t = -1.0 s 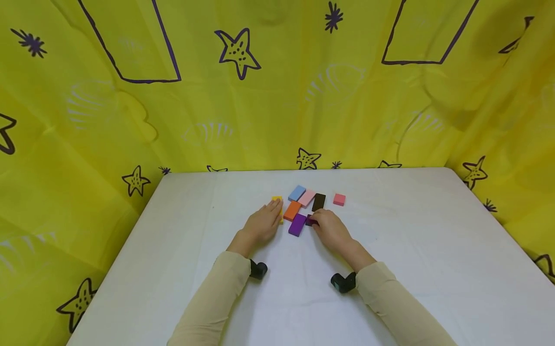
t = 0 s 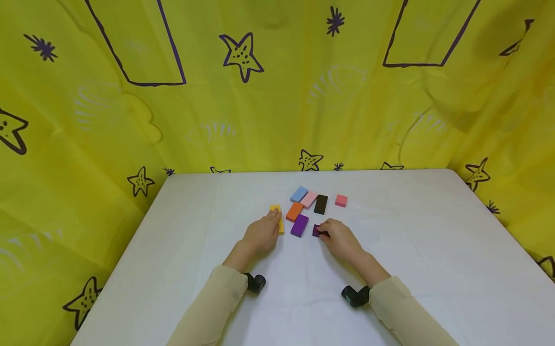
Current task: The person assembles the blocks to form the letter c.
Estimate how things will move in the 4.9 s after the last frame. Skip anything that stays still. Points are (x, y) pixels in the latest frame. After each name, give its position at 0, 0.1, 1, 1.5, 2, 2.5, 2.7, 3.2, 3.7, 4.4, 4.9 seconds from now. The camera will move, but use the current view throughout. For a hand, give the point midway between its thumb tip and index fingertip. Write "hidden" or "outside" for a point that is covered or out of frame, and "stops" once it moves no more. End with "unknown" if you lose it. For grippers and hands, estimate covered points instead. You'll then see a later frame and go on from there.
yellow long block: (277, 219) (278, 221) (278, 232) (279, 241) (281, 246) (285, 251) (289, 253) (292, 256) stops
dark purple block: (320, 231) (320, 232) (320, 241) (319, 247) (318, 250) (319, 254) (319, 256) (320, 261) (320, 264) (320, 272) (318, 279)
left hand: (284, 220) (284, 221) (285, 233) (286, 242) (289, 249) (293, 254) (297, 256) (301, 259) stops
right hand: (322, 235) (322, 236) (322, 245) (321, 250) (321, 255) (321, 259) (321, 260) (323, 265) (323, 268) (322, 277) (320, 284)

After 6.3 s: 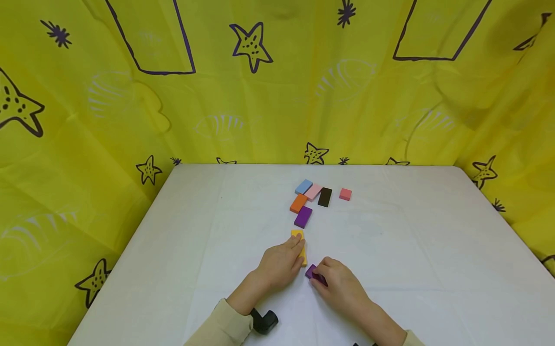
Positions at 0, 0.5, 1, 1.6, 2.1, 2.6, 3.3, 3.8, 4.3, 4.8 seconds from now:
right hand: (317, 280) (314, 281) (311, 282) (310, 281) (309, 280) (308, 273) (312, 236) (313, 223) (307, 219) (307, 224)

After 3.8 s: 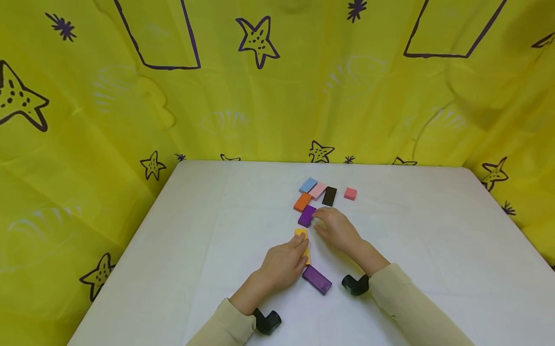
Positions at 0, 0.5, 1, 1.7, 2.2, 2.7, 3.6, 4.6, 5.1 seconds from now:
right hand: (318, 223) (312, 219) (311, 223) (309, 225) (308, 226) (309, 227) (319, 216) (336, 201) (331, 203)

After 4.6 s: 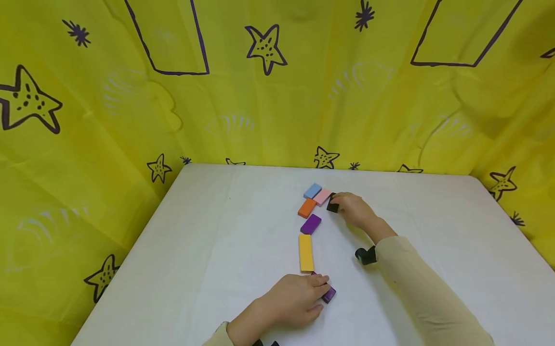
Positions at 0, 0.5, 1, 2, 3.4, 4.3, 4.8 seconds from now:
black block: (333, 203) (333, 204) (336, 213) (344, 237) (350, 265) (351, 278) (352, 281)
right hand: (341, 207) (336, 209) (339, 218) (348, 243) (354, 270) (355, 283) (355, 287)

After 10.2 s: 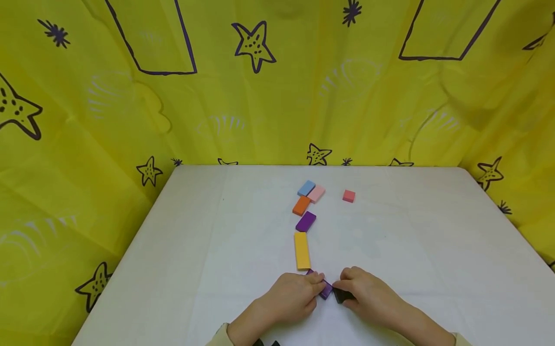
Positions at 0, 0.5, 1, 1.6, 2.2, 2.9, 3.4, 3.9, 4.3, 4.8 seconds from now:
left hand: (326, 293) (327, 293) (327, 292) (326, 291) (326, 290) (328, 281) (317, 251) (314, 234) (313, 229) (314, 229)
right hand: (342, 297) (343, 297) (344, 297) (345, 297) (344, 297) (337, 291) (331, 243) (325, 213) (324, 203) (321, 202)

